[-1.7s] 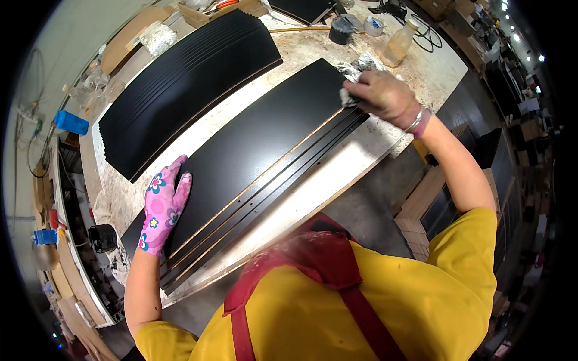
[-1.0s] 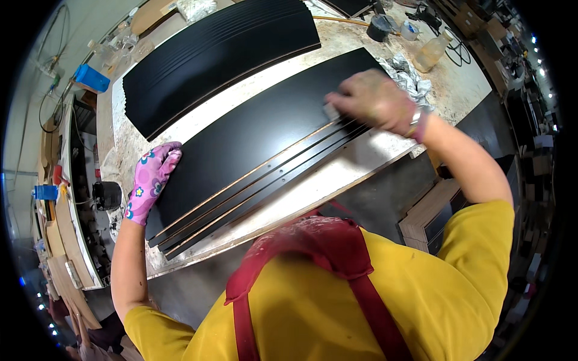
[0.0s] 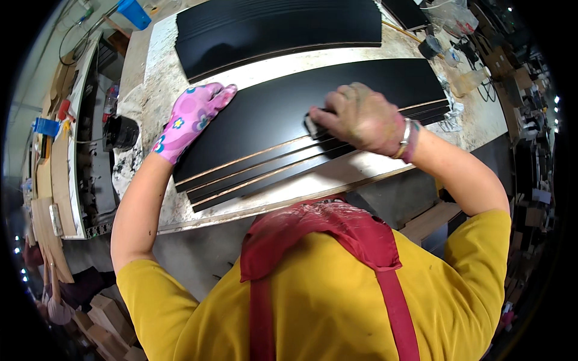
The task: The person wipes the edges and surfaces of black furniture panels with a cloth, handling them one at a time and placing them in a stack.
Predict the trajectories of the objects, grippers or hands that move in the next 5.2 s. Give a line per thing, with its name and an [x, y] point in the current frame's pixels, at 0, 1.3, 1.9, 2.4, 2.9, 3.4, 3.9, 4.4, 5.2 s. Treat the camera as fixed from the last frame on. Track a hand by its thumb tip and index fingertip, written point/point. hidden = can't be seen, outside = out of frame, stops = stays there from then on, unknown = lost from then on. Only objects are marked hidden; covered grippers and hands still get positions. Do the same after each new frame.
small stained wiping cloth: [312, 125] [221, 156] [465, 92] [382, 23] [380, 19] [459, 53] [451, 96] [423, 99] [214, 154]
long black furniture panel: [278, 34] [278, 34] [278, 34] [278, 34] [277, 41] [317, 90] [315, 103] stops
left hand: [237, 90]/[228, 94] [228, 100]/[216, 109] [201, 109]/[200, 108] [171, 61]/[162, 64] [168, 58]/[167, 63] [128, 108]/[131, 113] [215, 97]/[213, 90] [221, 97]/[214, 96] [229, 90]/[215, 95]
right hand: [336, 117]/[321, 109] [245, 151]/[235, 143] [463, 92]/[464, 85] [387, 26]/[382, 25] [380, 18]/[378, 18] [466, 52]/[454, 48] [458, 105]/[455, 85] [431, 106]/[426, 88] [228, 144]/[222, 133]

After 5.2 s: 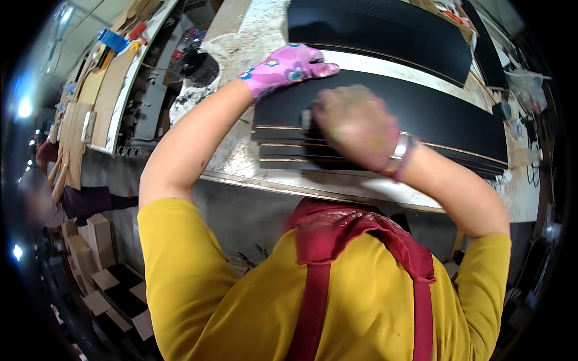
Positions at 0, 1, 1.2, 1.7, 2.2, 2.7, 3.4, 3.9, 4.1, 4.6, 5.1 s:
small stained wiping cloth: [308, 121] [521, 160] [511, 106] [464, 62] [538, 113] [511, 158] [466, 148] [248, 106] [243, 105] [414, 128] [524, 175]
long black furniture panel: [384, 34] [384, 34] [384, 34] [382, 48] [404, 69] [391, 114] stops
left hand: [336, 72]/[317, 71] [307, 71]/[303, 69] [308, 28]/[297, 24] [290, 20]/[277, 23] [217, 20]/[219, 29] [324, 65]/[329, 50] [324, 67]/[314, 63] [339, 65]/[321, 65] [333, 65]/[320, 68] [303, 63]/[301, 60] [289, 61]/[283, 63]
right hand: [325, 118]/[324, 105] [522, 162]/[525, 153] [512, 111]/[510, 109] [464, 65]/[461, 65] [540, 120]/[534, 111] [513, 171]/[518, 152] [477, 161]/[475, 135] [256, 103]/[262, 93] [245, 106]/[256, 97] [430, 138]/[426, 128] [522, 175]/[524, 172]

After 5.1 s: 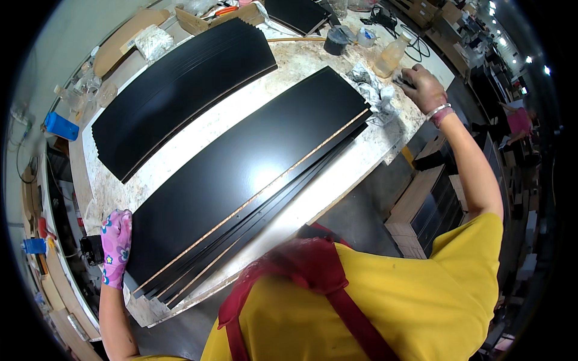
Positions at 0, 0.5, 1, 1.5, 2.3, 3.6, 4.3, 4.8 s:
small stained wiping cloth: [402, 80] [357, 91] [350, 73] [344, 61] [270, 38] [358, 55] [379, 93] [355, 110]
long black furniture panel: [191, 104] [191, 104] [191, 104] [191, 104] [184, 104] [229, 144] stops
left hand: [124, 215]/[125, 215] [123, 214]/[123, 211] [123, 207]/[122, 203] [133, 207]/[130, 193] [108, 160]/[106, 164] [129, 202]/[121, 169] [165, 179]/[159, 163] [156, 188]/[152, 170]
right hand: [399, 84]/[400, 76] [366, 99]/[362, 86] [353, 74]/[353, 66] [373, 75]/[359, 61] [269, 41]/[267, 42] [367, 61]/[363, 54] [388, 106]/[382, 81] [366, 118]/[354, 101]

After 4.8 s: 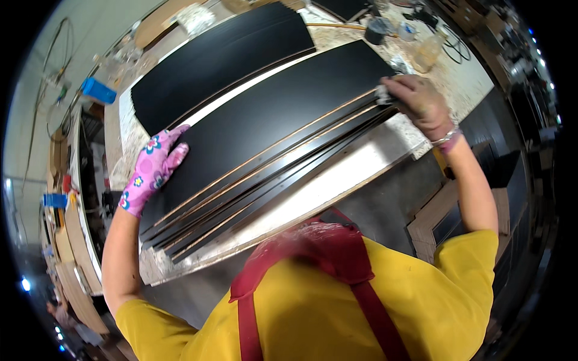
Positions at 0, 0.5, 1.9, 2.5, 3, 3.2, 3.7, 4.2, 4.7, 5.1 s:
small stained wiping cloth: [383, 94] [186, 215] [278, 139] [409, 59] [305, 119] [200, 183] [141, 116] [124, 190] [206, 41] [378, 40]
left hand: [182, 148]/[181, 132] [180, 146]/[179, 140] [169, 150]/[171, 144] [163, 153]/[164, 151] [168, 152]/[170, 148] [172, 148]/[173, 145] [202, 184]/[184, 147] [238, 196]/[214, 153] [164, 196]/[148, 160] [126, 212]/[133, 203]
right hand: [394, 104]/[382, 84] [197, 209]/[188, 203] [296, 134]/[276, 124] [416, 71]/[407, 52] [329, 120]/[300, 105] [217, 178]/[201, 171] [153, 128]/[135, 115] [126, 191]/[121, 187] [221, 46]/[213, 32] [387, 51]/[387, 38]

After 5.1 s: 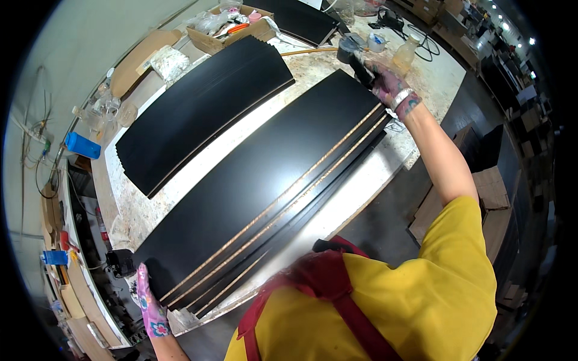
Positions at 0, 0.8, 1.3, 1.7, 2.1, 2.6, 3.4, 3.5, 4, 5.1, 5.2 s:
small stained wiping cloth: [358, 61] [360, 53] [289, 60] [280, 64] [335, 15] [367, 53] [376, 87] [376, 89] [366, 92] [240, 205] [203, 238]
long black furniture panel: [257, 171] [272, 162] [272, 162] [272, 162] [272, 162] hidden hidden hidden hidden hidden hidden
long black furniture panel: [210, 117] [210, 117] [210, 117] [213, 120] [220, 106] [248, 150] stops
left hand: [136, 270]/[141, 259] [140, 154]/[122, 141] [136, 176]/[136, 180] [133, 173]/[134, 177] [79, 225]/[80, 217] [159, 206]/[149, 180] [213, 175]/[202, 154] [213, 175]/[202, 154] [186, 189]/[181, 177] [151, 224]/[153, 222] [152, 222]/[156, 217]
right hand: [368, 71]/[365, 57] [364, 55]/[359, 53] [288, 61]/[291, 67] [284, 64]/[281, 66] [353, 15]/[340, 18] [376, 61]/[370, 57] [390, 91]/[377, 76] [386, 95]/[373, 81] [376, 97]/[360, 87] [259, 200]/[230, 198] [217, 233]/[198, 227]

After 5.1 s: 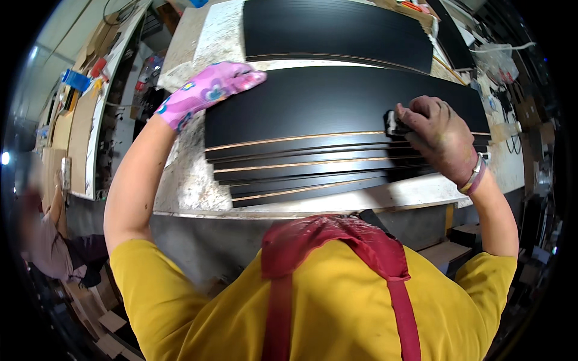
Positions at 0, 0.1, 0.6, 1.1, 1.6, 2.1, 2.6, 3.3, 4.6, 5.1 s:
small stained wiping cloth: [393, 124] [342, 123] [223, 136] [207, 144] [231, 159] [341, 135] [456, 141] [487, 139] [502, 66] [394, 220]
long black furniture panel: [348, 101] [348, 101] [348, 101] [348, 101] [348, 101] [348, 101] [348, 101] [348, 101] [362, 99] [331, 86]
left hand: [260, 78]/[253, 81] [261, 78]/[258, 79] [270, 77]/[269, 80] [273, 78]/[281, 75] [256, 80]/[266, 79] [358, 80]/[360, 59] [359, 80]/[358, 64] [360, 83]/[358, 63] [382, 56]/[376, 47] [367, 63]/[351, 76]
right hand: [409, 132]/[396, 111] [362, 129]/[349, 110] [235, 130]/[230, 117] [235, 149]/[221, 137] [267, 158]/[250, 142] [370, 153]/[367, 123] [467, 152]/[477, 135] [492, 148]/[488, 134] [505, 71]/[501, 58] [396, 233]/[394, 214]

